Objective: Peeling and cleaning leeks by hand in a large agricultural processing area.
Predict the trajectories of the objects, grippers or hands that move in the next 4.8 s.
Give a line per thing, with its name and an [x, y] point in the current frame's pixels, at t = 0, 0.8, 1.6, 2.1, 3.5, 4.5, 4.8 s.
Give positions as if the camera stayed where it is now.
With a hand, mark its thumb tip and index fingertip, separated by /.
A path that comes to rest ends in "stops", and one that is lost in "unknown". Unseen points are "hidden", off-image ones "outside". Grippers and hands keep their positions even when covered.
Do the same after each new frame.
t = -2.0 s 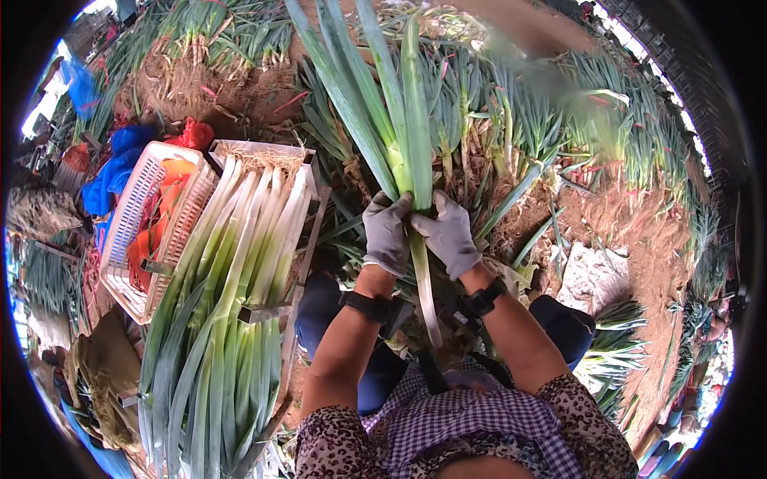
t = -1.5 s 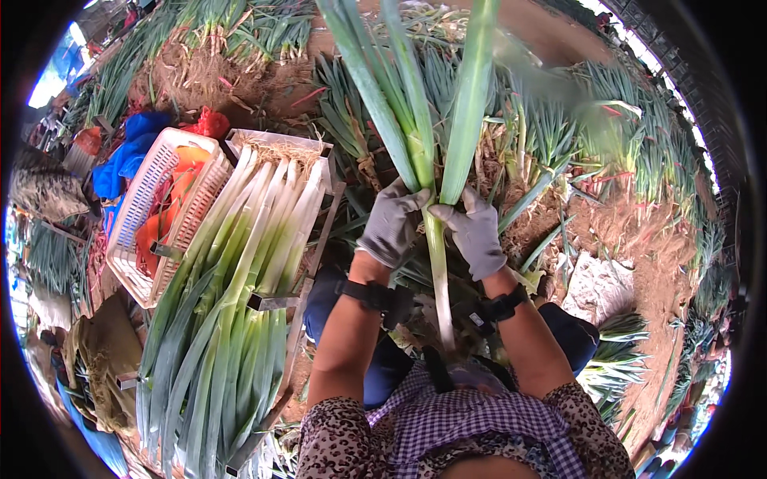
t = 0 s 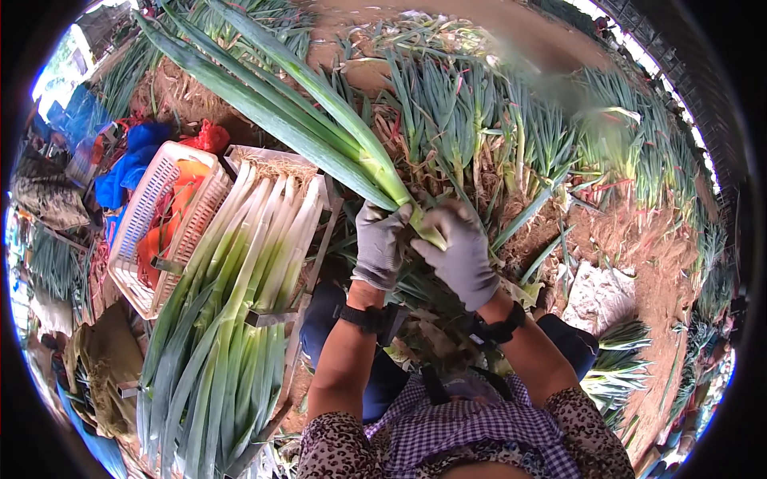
long leek with white stalk: [393, 192] [374, 204] [326, 213] [286, 182] [284, 169] [358, 228] [360, 245]
left hand: [406, 206]/[401, 190] [379, 191]/[368, 183] [312, 182]/[299, 185] [307, 166]/[299, 158] [276, 138]/[270, 140] [346, 204]/[339, 195] [350, 220]/[328, 209]
right hand: [414, 237]/[424, 225] [479, 273]/[484, 264] [643, 279]/[640, 274] [486, 295]/[485, 270] [562, 270]/[562, 265] [461, 274]/[472, 247] [503, 243]/[502, 243]

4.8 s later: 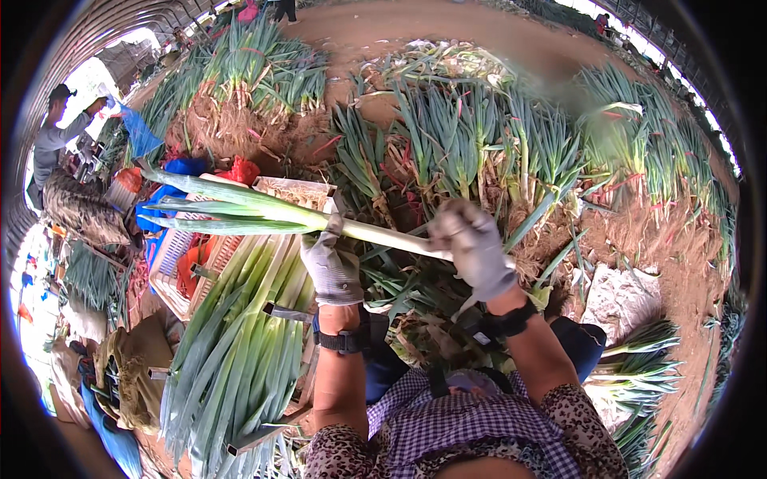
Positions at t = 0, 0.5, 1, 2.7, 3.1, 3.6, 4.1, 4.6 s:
long leek with white stalk: [330, 224] [327, 231] [310, 231] [257, 298] [257, 298] hidden hidden hidden
left hand: [333, 215]/[320, 208] [305, 220]/[312, 214] [292, 228]/[299, 222] [261, 331]/[240, 308] [285, 300]/[277, 287] [317, 220]/[310, 208] [386, 219]/[386, 206] [365, 215]/[366, 205]
right hand: [437, 217]/[440, 219] [530, 226]/[522, 218] [510, 220]/[500, 216] [409, 286]/[399, 283] [395, 295]/[389, 294] [402, 287]/[396, 287] [400, 239]/[400, 237] [385, 222]/[393, 213]

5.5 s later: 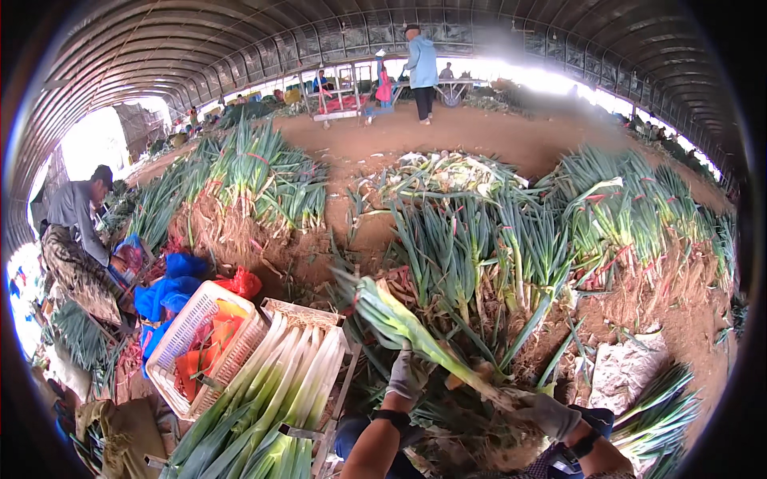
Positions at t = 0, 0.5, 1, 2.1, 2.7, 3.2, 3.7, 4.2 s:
leafy leek with dirty outer skin: [419, 339] [401, 315] [388, 314] [395, 318] [371, 319] [366, 305] [365, 317] [354, 326]
left hand: [406, 339]/[423, 337] [420, 343]/[424, 335] [409, 345]/[411, 339] [401, 345]/[406, 338] [384, 336]/[381, 330] [385, 337]/[385, 322] [382, 334]/[378, 330] [375, 334]/[362, 324]
right hand: [508, 415]/[494, 403] [445, 379]/[439, 365] [466, 402]/[467, 396] [408, 368]/[407, 352] [473, 424]/[472, 405] [412, 361]/[413, 347] [398, 379]/[404, 367] [398, 380]/[398, 368]

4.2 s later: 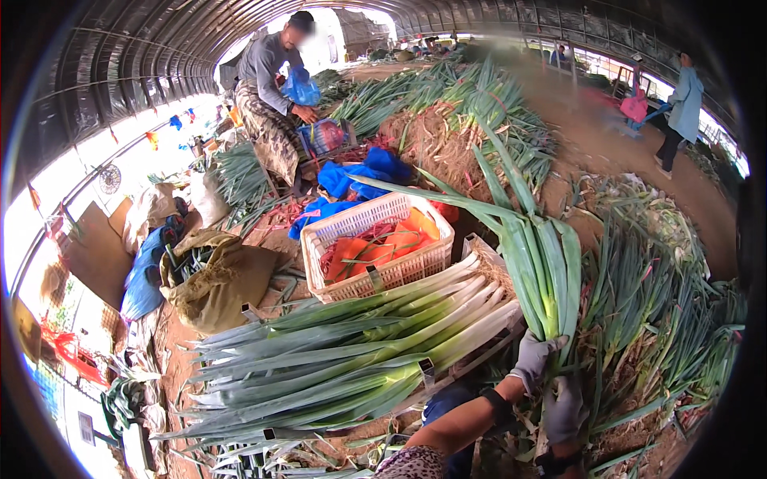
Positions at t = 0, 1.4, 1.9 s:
leafy leek with dirty outer skin: [549, 311] [577, 370] hidden
left hand: [564, 331]/[557, 315] [607, 396]/[612, 377] [604, 463]/[614, 451]
right hand: [549, 385]/[557, 373] [549, 452]/[560, 443] outside

